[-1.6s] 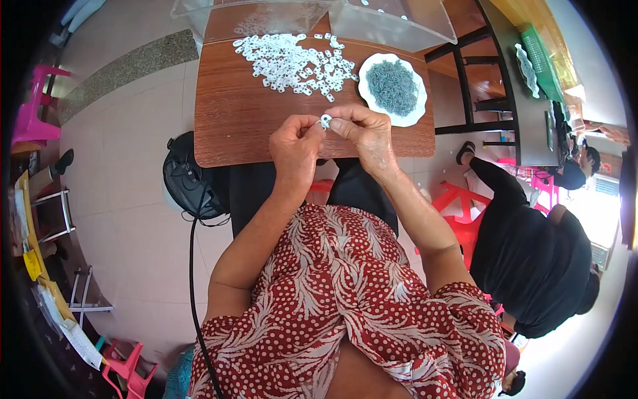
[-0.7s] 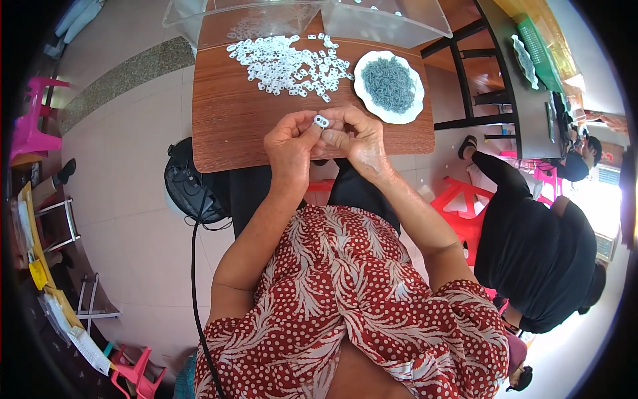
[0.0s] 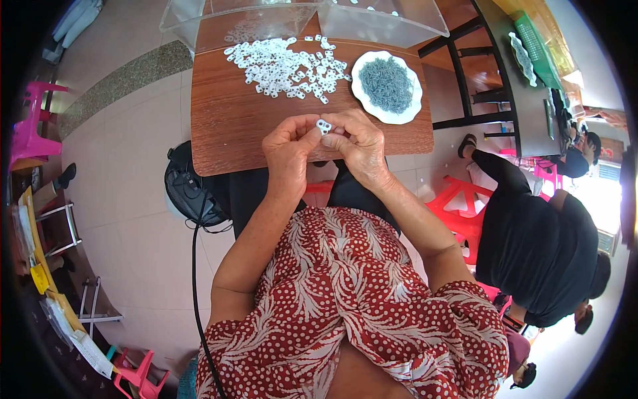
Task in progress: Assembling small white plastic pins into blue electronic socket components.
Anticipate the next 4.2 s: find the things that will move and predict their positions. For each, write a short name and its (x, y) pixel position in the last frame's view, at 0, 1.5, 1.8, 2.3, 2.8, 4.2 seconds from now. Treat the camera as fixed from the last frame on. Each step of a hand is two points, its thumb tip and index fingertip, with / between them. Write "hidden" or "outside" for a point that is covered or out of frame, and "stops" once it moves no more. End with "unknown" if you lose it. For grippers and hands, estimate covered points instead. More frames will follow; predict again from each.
left hand: (318, 128)/(318, 117) (316, 123)/(319, 115) (318, 124)/(318, 116) (313, 123)/(314, 110) (315, 127)/(315, 113) (292, 69)/(293, 50)
right hand: (327, 137)/(325, 118) (326, 134)/(327, 114) (326, 133)/(329, 115) (324, 134)/(325, 112) (325, 130)/(326, 114) outside

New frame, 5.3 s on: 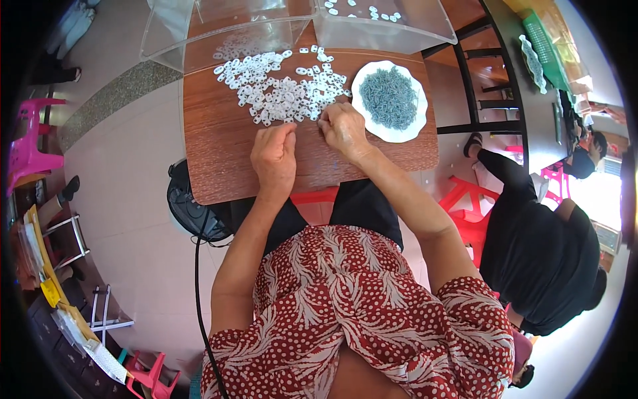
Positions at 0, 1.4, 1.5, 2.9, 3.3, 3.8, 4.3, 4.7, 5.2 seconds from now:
left hand: (293, 136)/(293, 127) (308, 151)/(310, 153) (308, 151)/(310, 152) (315, 154)/(316, 155) (320, 155)/(321, 154) (322, 158)/(322, 157) (320, 160)/(322, 159) (320, 161)/(322, 162) (310, 156)/(312, 157)
right hand: (322, 122)/(326, 119) (373, 135)/(380, 124) (373, 135)/(381, 125) (371, 130)/(374, 128) (338, 146)/(335, 144) (334, 153)/(332, 152) (331, 157)/(329, 156) (330, 159)/(327, 159) (322, 157)/(318, 158)

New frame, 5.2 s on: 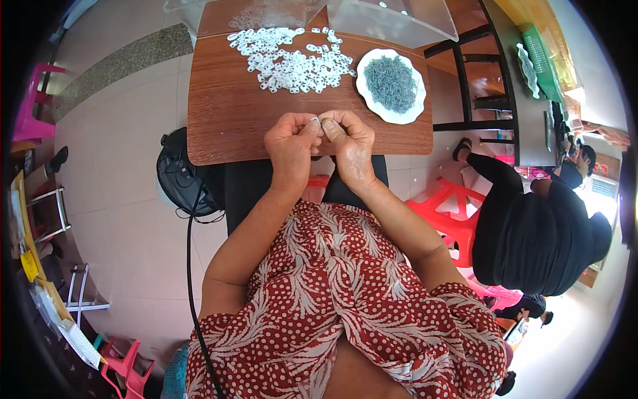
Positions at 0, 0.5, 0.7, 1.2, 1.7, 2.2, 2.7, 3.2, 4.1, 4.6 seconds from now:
small white plastic insert: (315, 120) (311, 123) (305, 118) (297, 121) (299, 119) (304, 121) (302, 120) (298, 121) (292, 121) (300, 115)
left hand: (315, 121)/(317, 122) (313, 123)/(314, 123) (303, 117)/(303, 117) (295, 119)/(296, 119) (297, 117)/(297, 118) (302, 119)/(303, 119) (300, 119)/(300, 119) (296, 120)/(297, 121) (290, 118)/(292, 119) (298, 116)/(299, 117)
right hand: (328, 122)/(324, 122) (320, 123)/(321, 126) (323, 110)/(323, 106) (334, 66)/(333, 60) (333, 72)/(331, 66) (343, 87)/(337, 91) (342, 87)/(335, 85) outside (331, 61)/(329, 55) (334, 87)/(328, 81)

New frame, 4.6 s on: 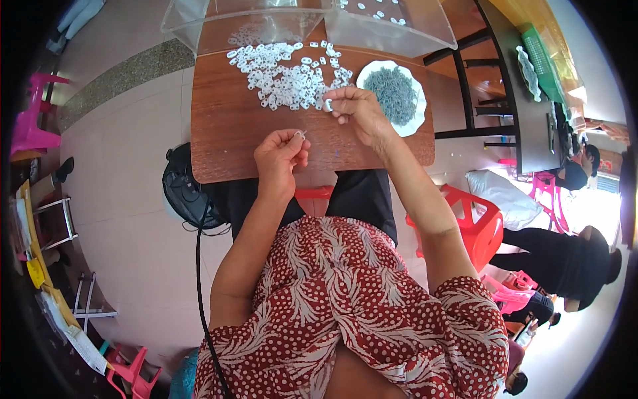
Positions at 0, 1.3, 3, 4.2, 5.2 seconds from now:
small white plastic insert: (300, 134) (310, 144) (314, 149) stops
small white plastic piece: (328, 105) (319, 132) (314, 142) stops
left hand: (299, 134)/(300, 135) (311, 143)/(313, 141) (310, 146)/(312, 134) (310, 147)/(312, 134) (314, 143)/(314, 132)
right hand: (333, 103)/(328, 98) (324, 128)/(319, 125) (321, 144)/(317, 139) (320, 147)/(317, 139) (318, 155)/(319, 137)

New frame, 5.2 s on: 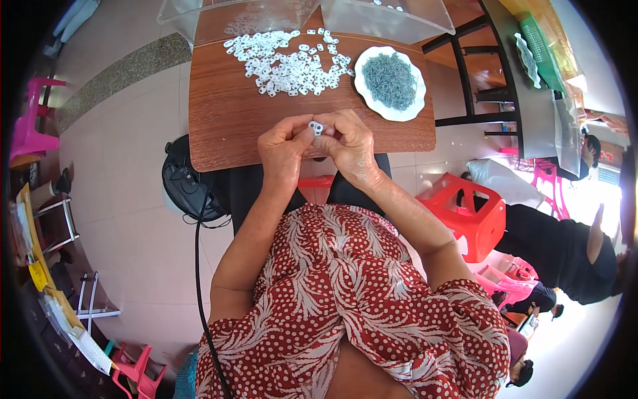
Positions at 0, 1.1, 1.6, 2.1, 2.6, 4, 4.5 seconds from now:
small white plastic piece: (316, 127) (320, 126) (322, 126) (326, 126) (323, 123) (315, 117) (316, 112)
right hand: (317, 139)/(318, 120) (323, 140)/(322, 120) (323, 138)/(324, 120) (325, 137)/(328, 122) (330, 128)/(329, 122) (322, 117)/(322, 114) (323, 114)/(323, 111)

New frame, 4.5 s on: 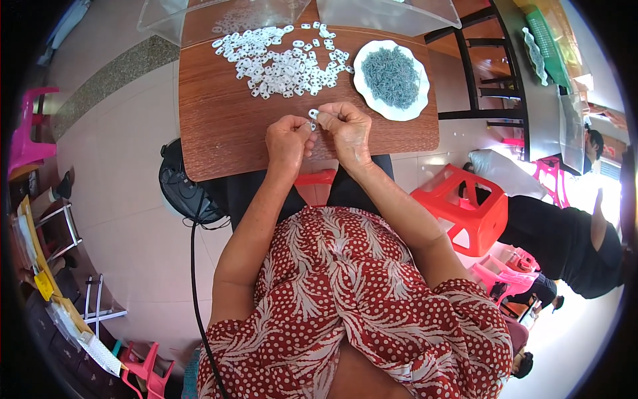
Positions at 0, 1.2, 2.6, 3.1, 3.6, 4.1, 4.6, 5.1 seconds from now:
right hand: (320, 116)/(320, 112) (321, 118)/(317, 108) (319, 130)/(314, 125) (318, 122)/(315, 122) (317, 128)/(317, 124) (328, 116)/(327, 110) (325, 119)/(322, 116) (322, 121)/(321, 119)

